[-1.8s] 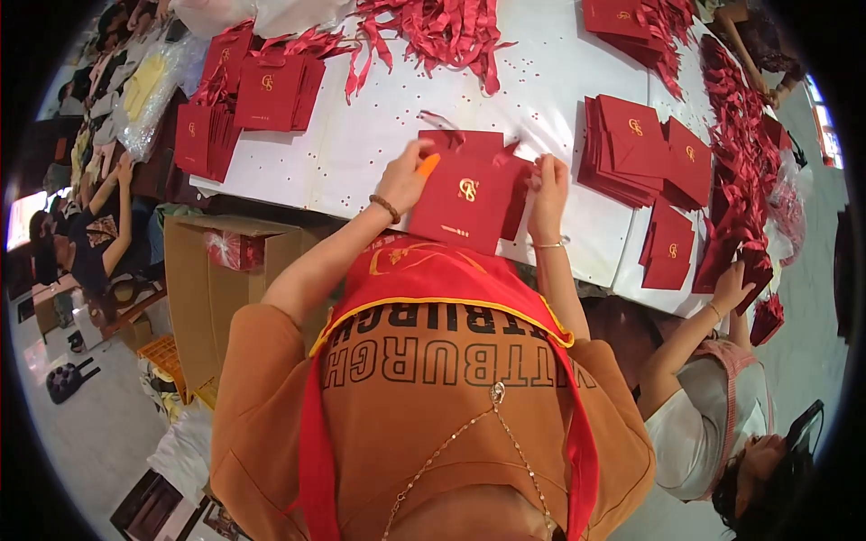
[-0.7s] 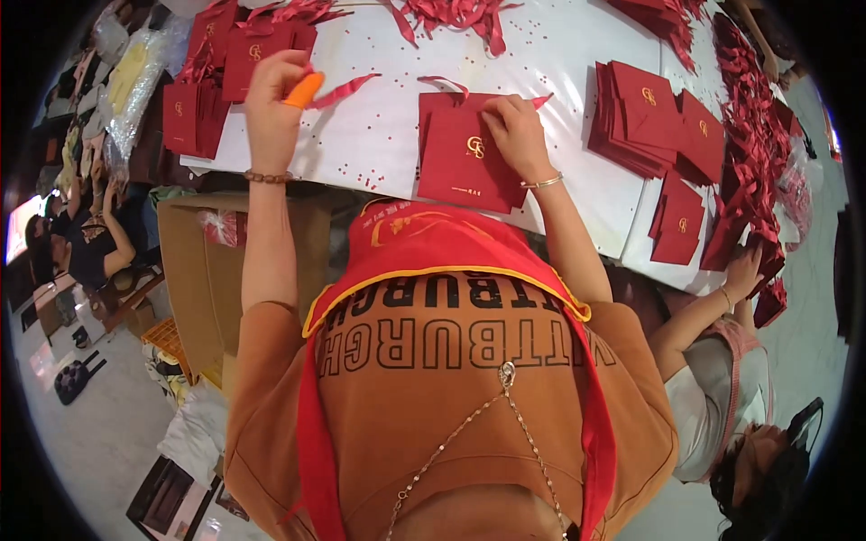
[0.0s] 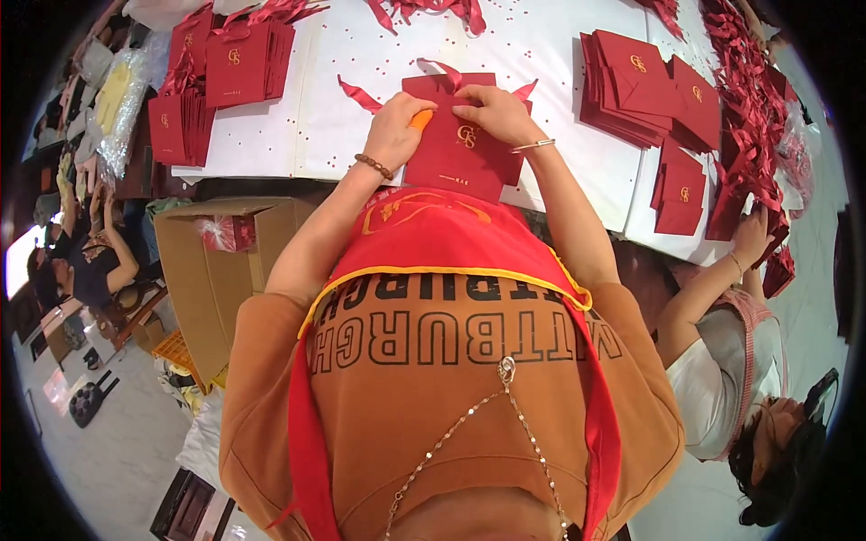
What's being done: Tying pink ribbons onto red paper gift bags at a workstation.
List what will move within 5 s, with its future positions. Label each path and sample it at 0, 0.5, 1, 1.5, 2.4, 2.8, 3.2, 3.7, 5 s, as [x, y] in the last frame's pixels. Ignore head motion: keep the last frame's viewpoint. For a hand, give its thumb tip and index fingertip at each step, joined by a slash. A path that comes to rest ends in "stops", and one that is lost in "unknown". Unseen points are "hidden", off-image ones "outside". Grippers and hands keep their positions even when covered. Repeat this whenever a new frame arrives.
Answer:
red paper gift bag: [460, 146] [459, 147] [461, 147] [461, 149] [459, 151] [459, 151] [459, 157] [458, 154] [439, 151]
pink satin ribbon: [365, 100] [363, 99] [363, 103] [368, 106] [367, 106] [363, 101] [406, 141] [408, 143] [397, 131]
left hand: [424, 114]/[433, 104] [432, 107]/[435, 100] [435, 109]/[439, 103] [447, 112]/[452, 105] [441, 111]/[446, 105] [444, 109]/[441, 98] [434, 109]/[427, 110] [438, 121]/[433, 126] [413, 99]/[401, 99]
right hand: [457, 109]/[461, 97] [456, 110]/[455, 94] [457, 112]/[452, 95] [458, 111]/[455, 96] [450, 117]/[445, 100] [451, 115]/[451, 98] [449, 126]/[455, 116] [447, 131]/[448, 122] [454, 128]/[453, 110]

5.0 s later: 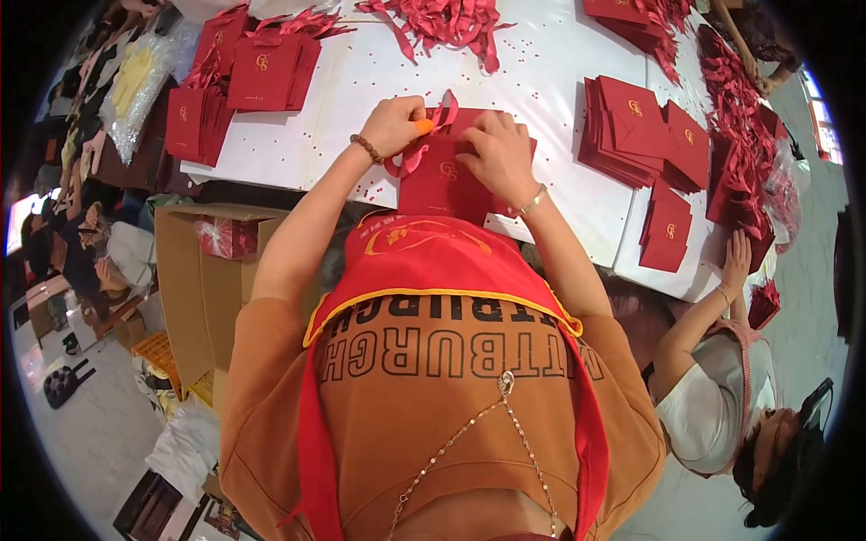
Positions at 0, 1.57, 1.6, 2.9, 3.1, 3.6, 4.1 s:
pink satin ribbon: [409, 157] [428, 139] [428, 139] [430, 137] [429, 138] [443, 112] [433, 182]
left hand: [427, 128]/[415, 127] [469, 151]/[473, 135] [469, 152]/[473, 137] [470, 153]/[468, 147] [472, 154]/[470, 146] [469, 145]/[462, 135] [460, 135]/[456, 140]
right hand: [463, 158]/[464, 141] [483, 156]/[478, 146] [483, 157]/[478, 147] [480, 162]/[481, 149] [480, 163]/[481, 151] [478, 164]/[478, 150] [471, 166]/[471, 154]

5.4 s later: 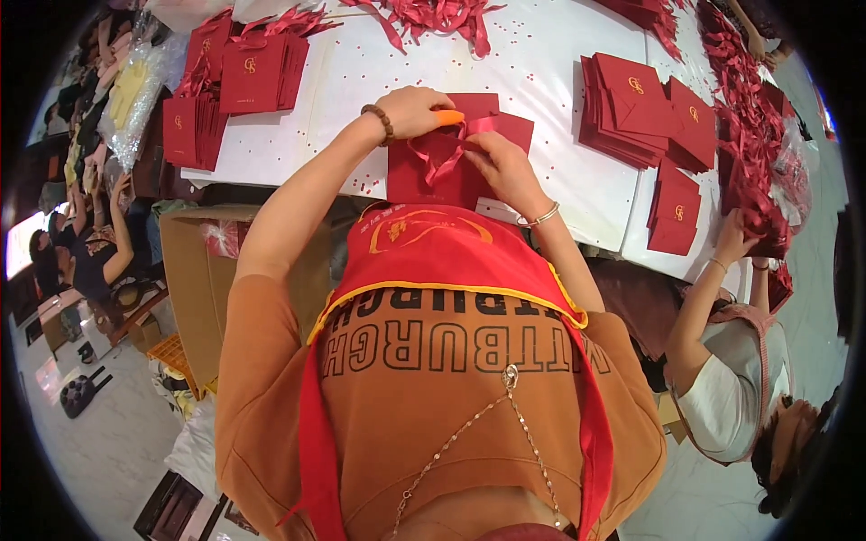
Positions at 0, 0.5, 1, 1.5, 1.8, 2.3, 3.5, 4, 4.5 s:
red paper gift bag: [436, 169] [434, 167] [435, 153] [334, 148] stops
red paper gift bag: [498, 160] [498, 160] [480, 155] [463, 151] [474, 146] [478, 148] [472, 171] stops
pink satin ribbon: [436, 162] [439, 160] [445, 115] [337, 105] [327, 92] stops
pink satin ribbon: hidden hidden hidden hidden hidden [381, 29] [408, 99] stops
left hand: [457, 111]/[452, 109] [456, 91]/[446, 98] [417, 112]/[415, 96] [325, 120]/[308, 95] [369, 78]/[377, 61] [404, 88]/[407, 88] [448, 137]/[447, 134] [450, 135]/[450, 132] [451, 138]/[456, 131]
right hand: [471, 154]/[471, 142] [458, 157]/[487, 107] [469, 127]/[486, 104] [476, 116]/[490, 93] [481, 126]/[480, 114] [500, 125]/[505, 110] [471, 143]/[473, 127] [472, 144]/[468, 125] [470, 146]/[463, 126]

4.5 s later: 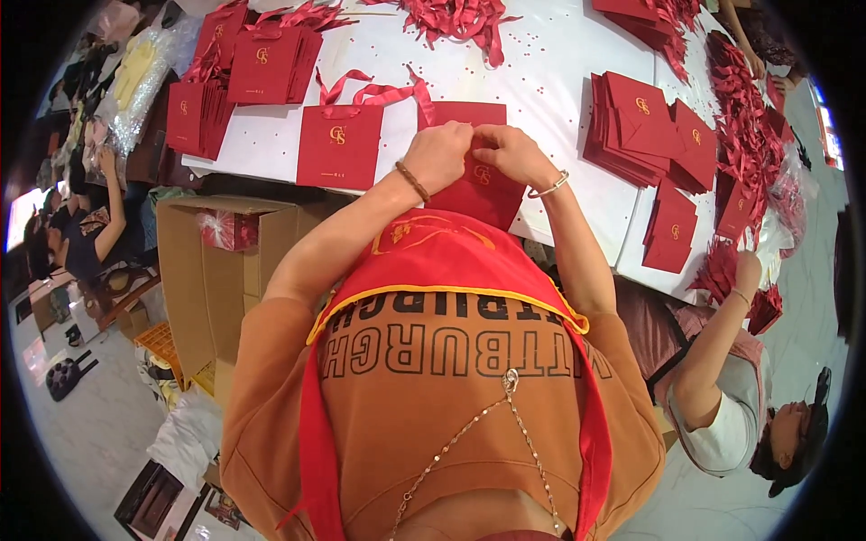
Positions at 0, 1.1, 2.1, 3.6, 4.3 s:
red paper gift bag: [478, 183] [477, 184] [471, 186] [454, 175] [457, 177]
pink satin ribbon: [422, 99] [423, 99] [423, 90] [418, 140] [421, 136]
left hand: [458, 145]/[463, 138] [460, 141]/[459, 138] [461, 142]/[453, 131] [442, 122]/[449, 119] [468, 148]/[470, 144]
right hand: [476, 154]/[471, 135] [475, 153]/[471, 135] [475, 160]/[478, 146] [468, 152]/[470, 131] [486, 156]/[495, 139]

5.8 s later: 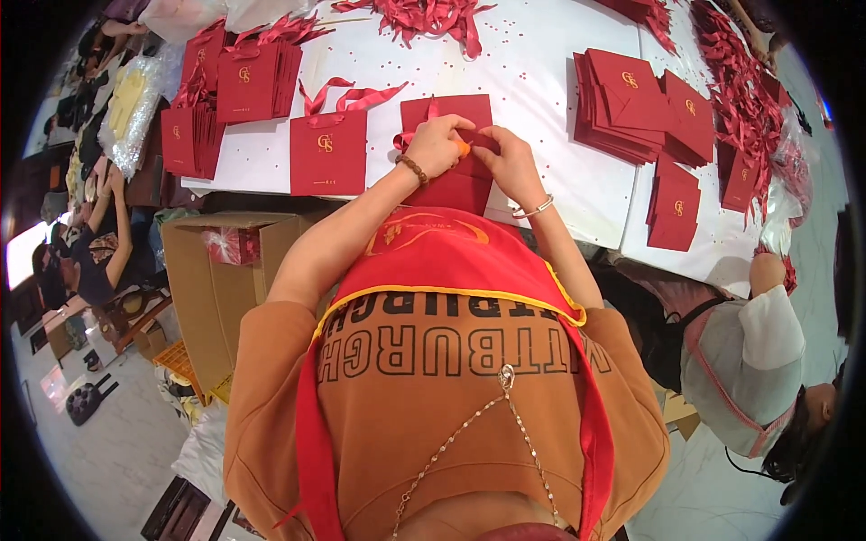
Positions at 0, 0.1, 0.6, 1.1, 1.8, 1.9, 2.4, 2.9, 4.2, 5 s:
pink satin ribbon: [409, 135] [408, 134] [415, 132] [410, 131] [413, 132] [412, 132] [413, 130] [393, 131] [430, 146] [415, 188]
left hand: [464, 148]/[470, 132] [463, 145]/[469, 128] [468, 149]/[471, 136] [459, 140]/[463, 138] [462, 150]/[468, 138] [463, 151]/[469, 141] [464, 149]/[469, 127] [458, 147]/[457, 128] [403, 143]/[411, 135] [453, 142]/[448, 141]
right hand: [476, 151]/[482, 135] [478, 148]/[482, 135] [481, 151]/[483, 141] [480, 148]/[478, 133] [478, 152]/[471, 138] [478, 152]/[475, 139] [479, 151]/[479, 140] [474, 154]/[472, 142] [472, 152]/[480, 142] [459, 159]/[464, 146]

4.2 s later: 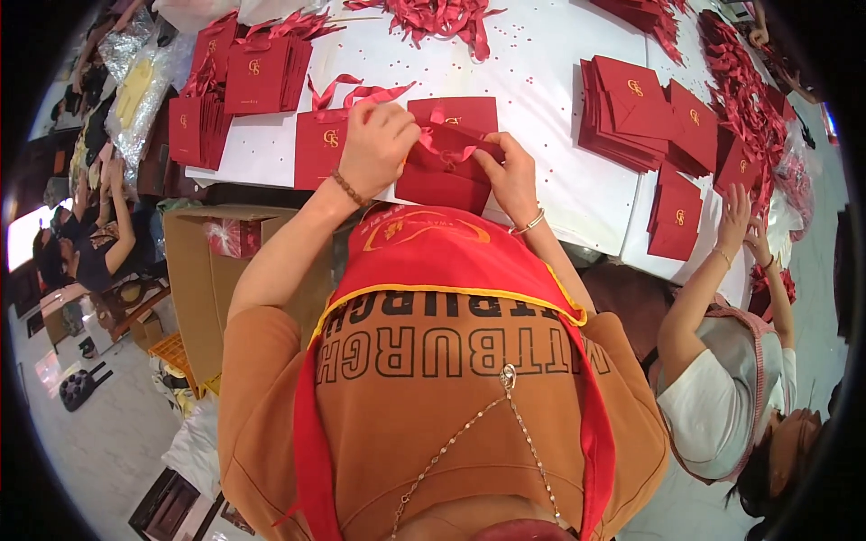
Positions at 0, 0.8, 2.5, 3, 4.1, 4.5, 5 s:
red paper gift bag: [445, 172] [438, 177] [428, 152] [472, 158] [466, 160] [468, 167] [469, 167]
pink satin ribbon: [436, 146] [419, 188] [454, 119] [443, 107] [449, 105] [453, 105] [457, 108]
pink satin ribbon: hidden hidden hidden hidden hidden [392, 97] [419, 95]
left hand: [409, 142]/[417, 134] [458, 143]/[453, 142] [429, 54]/[456, 68] [436, 113]/[429, 97] [446, 90]/[444, 86] [371, 65]/[384, 62] [441, 130]/[444, 126]
right hand: [477, 154]/[485, 144] [463, 160]/[469, 147] [468, 139]/[484, 120] [539, 124]/[537, 118] [460, 149]/[456, 140] [466, 129]/[459, 114] [467, 140]/[469, 130]

